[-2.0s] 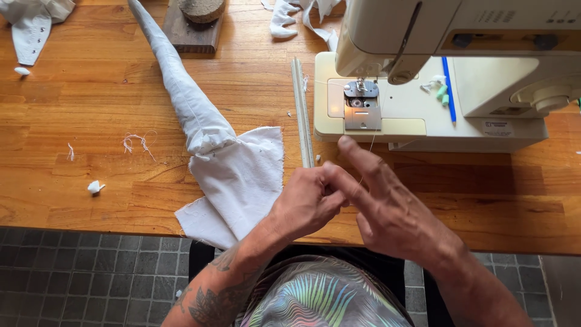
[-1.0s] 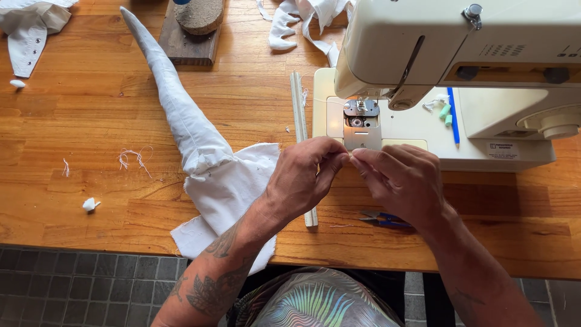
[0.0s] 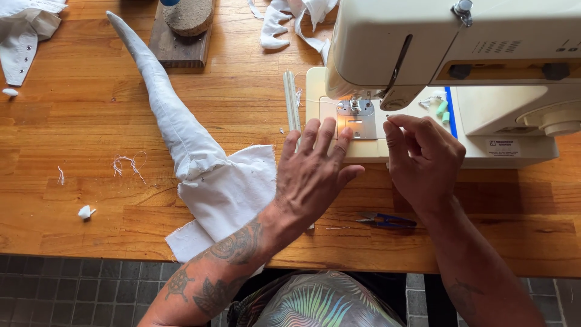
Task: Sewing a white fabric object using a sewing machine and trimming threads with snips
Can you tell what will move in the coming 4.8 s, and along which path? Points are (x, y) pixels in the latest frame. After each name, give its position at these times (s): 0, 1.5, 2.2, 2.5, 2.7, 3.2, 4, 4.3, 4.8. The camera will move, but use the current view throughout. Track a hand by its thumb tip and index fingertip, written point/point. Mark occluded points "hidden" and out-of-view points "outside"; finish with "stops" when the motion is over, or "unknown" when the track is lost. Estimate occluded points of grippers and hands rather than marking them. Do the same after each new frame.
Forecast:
white sewing thread: (386, 118) (335, 168) (328, 182) (324, 180) (323, 181) (320, 182) (326, 159) (337, 141) (324, 146)
left hand: (363, 168)/(346, 132) (334, 170)/(334, 170) (316, 278)/(333, 267) outside (331, 227)/(332, 208) (320, 184)/(321, 183) (303, 171)/(303, 171) (282, 170)/(285, 176) (321, 150)/(292, 148)
right hand: (388, 123)/(387, 119) (340, 172)/(333, 168) (332, 181)/(333, 181) (331, 178)/(329, 179) (331, 180)/(330, 181) (326, 180)/(321, 180) (330, 160)/(330, 158) (342, 141)/(341, 139) (330, 150)/(328, 148)

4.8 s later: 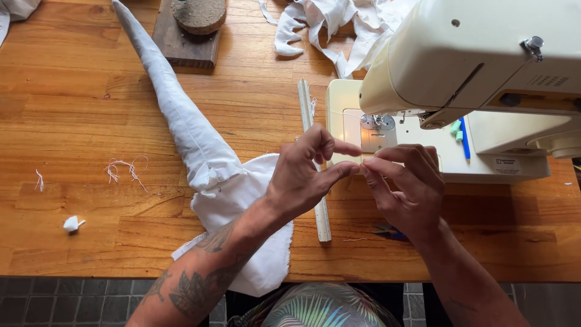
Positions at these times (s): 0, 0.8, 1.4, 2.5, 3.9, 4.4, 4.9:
white sewing thread: (361, 161) (351, 166) (382, 138) (373, 133) (377, 131) stops
left hand: (358, 164)/(329, 162) (345, 161)/(324, 161) (360, 26)/(422, 54) (355, 97)/(363, 86) (355, 100)/(362, 88) stops
right hand: (364, 165)/(365, 163) (351, 167)/(353, 167) (394, 137)/(392, 139) (385, 133)/(391, 134) (390, 132)/(396, 132) stops

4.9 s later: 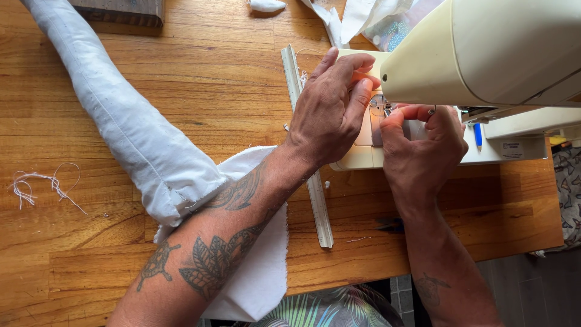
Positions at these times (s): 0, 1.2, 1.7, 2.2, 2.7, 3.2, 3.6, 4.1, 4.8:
white sewing thread: (388, 112) (388, 109) (386, 107) (386, 107) (387, 107) (385, 104) (374, 99) (372, 104) hidden
left hand: (370, 84)/(371, 67) (368, 84)/(372, 67) (370, 90)/(377, 78) (378, 102)/(377, 96) (390, 105)/(382, 98) (378, 96)/(371, 94) (359, 100)/(360, 101) (348, 113)/(356, 93) (387, 148)/(388, 109)
right hand: (403, 114)/(405, 119) (401, 111)/(406, 116) (401, 110)/(404, 114) (396, 110)/(403, 116) (387, 116)/(397, 108) (385, 125)/(392, 109) (449, 166)/(436, 159) (477, 118)/(463, 107) (434, 96)/(467, 99)

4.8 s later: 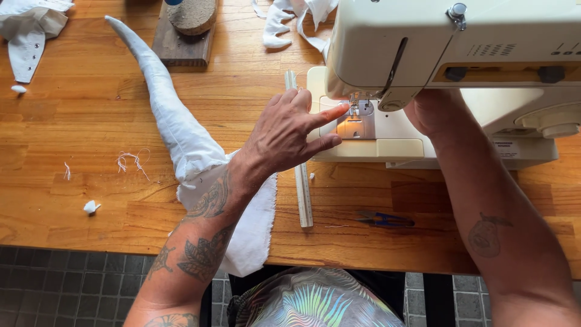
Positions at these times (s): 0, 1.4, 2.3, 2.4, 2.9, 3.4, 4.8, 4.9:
white stuffed fabric tail with cloth flap: (198, 160) (198, 160) (198, 167) (194, 163) (192, 165) (178, 163) (309, 219) (316, 216)
left hand: (342, 138)/(347, 107) (303, 99)/(304, 64) (176, 119)/(172, 111) (174, 131)/(158, 111) (176, 170)/(163, 138) (172, 183)/(148, 147) (320, 175)/(315, 176) (325, 164)/(322, 174)
right hand: (393, 96)/(423, 96) (401, 108)/(427, 94) (257, 260)/(237, 229) (258, 269)/(242, 235) (254, 180)/(249, 169) (240, 150)/(248, 147) (341, 156)/(342, 157) (346, 151)/(347, 150)

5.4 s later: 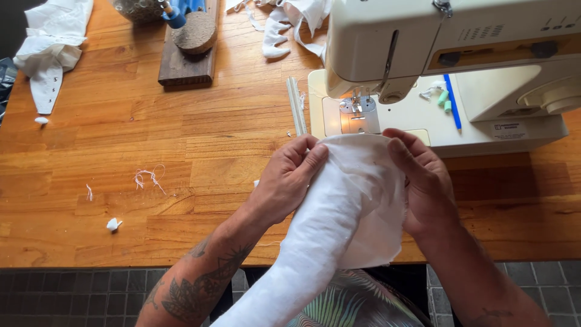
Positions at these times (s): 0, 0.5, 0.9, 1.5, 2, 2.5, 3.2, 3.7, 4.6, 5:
white stuffed fabric tail with cloth flap: (329, 209) (331, 208) (323, 202) (315, 192) (308, 208) (299, 212) (304, 194) (316, 172) (313, 149) (314, 141)
left hand: (320, 143)/(323, 157) (317, 146)/(323, 155) (324, 136)/(327, 147) (340, 133)/(337, 144) (356, 173)/(356, 163) (338, 177)/(330, 172) (347, 145)/(343, 152) (342, 130)/(342, 128) (347, 124)/(308, 48) (344, 118)/(302, 45)
right hand: (392, 143)/(388, 132) (373, 192)/(368, 180) (380, 181)/(386, 162) (394, 166)/(392, 161) (370, 179)/(378, 176) (360, 191)/(373, 191) (358, 166)/(364, 163) (381, 151)/(380, 150) (371, 163)/(347, 123) (366, 161)/(347, 125)

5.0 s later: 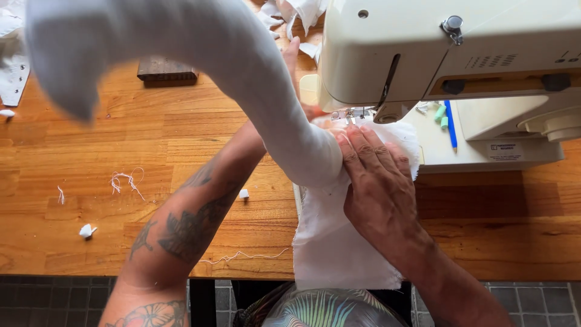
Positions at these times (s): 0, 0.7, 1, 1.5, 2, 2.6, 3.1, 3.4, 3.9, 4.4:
white stuffed fabric tail with cloth flap: (304, 153) (304, 147) (304, 141) (306, 135) stops
left hand: (336, 128)/(295, 48) (324, 181)/(336, 123) (319, 175)/(334, 115) (316, 177)/(333, 101) (316, 167)/(331, 97) (324, 163)/(327, 109) (329, 159)/(326, 108) (328, 156)/(324, 101) (329, 154)/(325, 108) (339, 160)/(320, 111)
right hand: (358, 176)/(339, 138) (367, 172)/(348, 133) (375, 174)/(350, 130) (373, 176)/(352, 139) (370, 175)/(357, 131) (363, 100)/(395, 101) (364, 87)/(384, 87) (369, 78)/(382, 76) (373, 136)/(374, 131) (353, 156)/(350, 156)

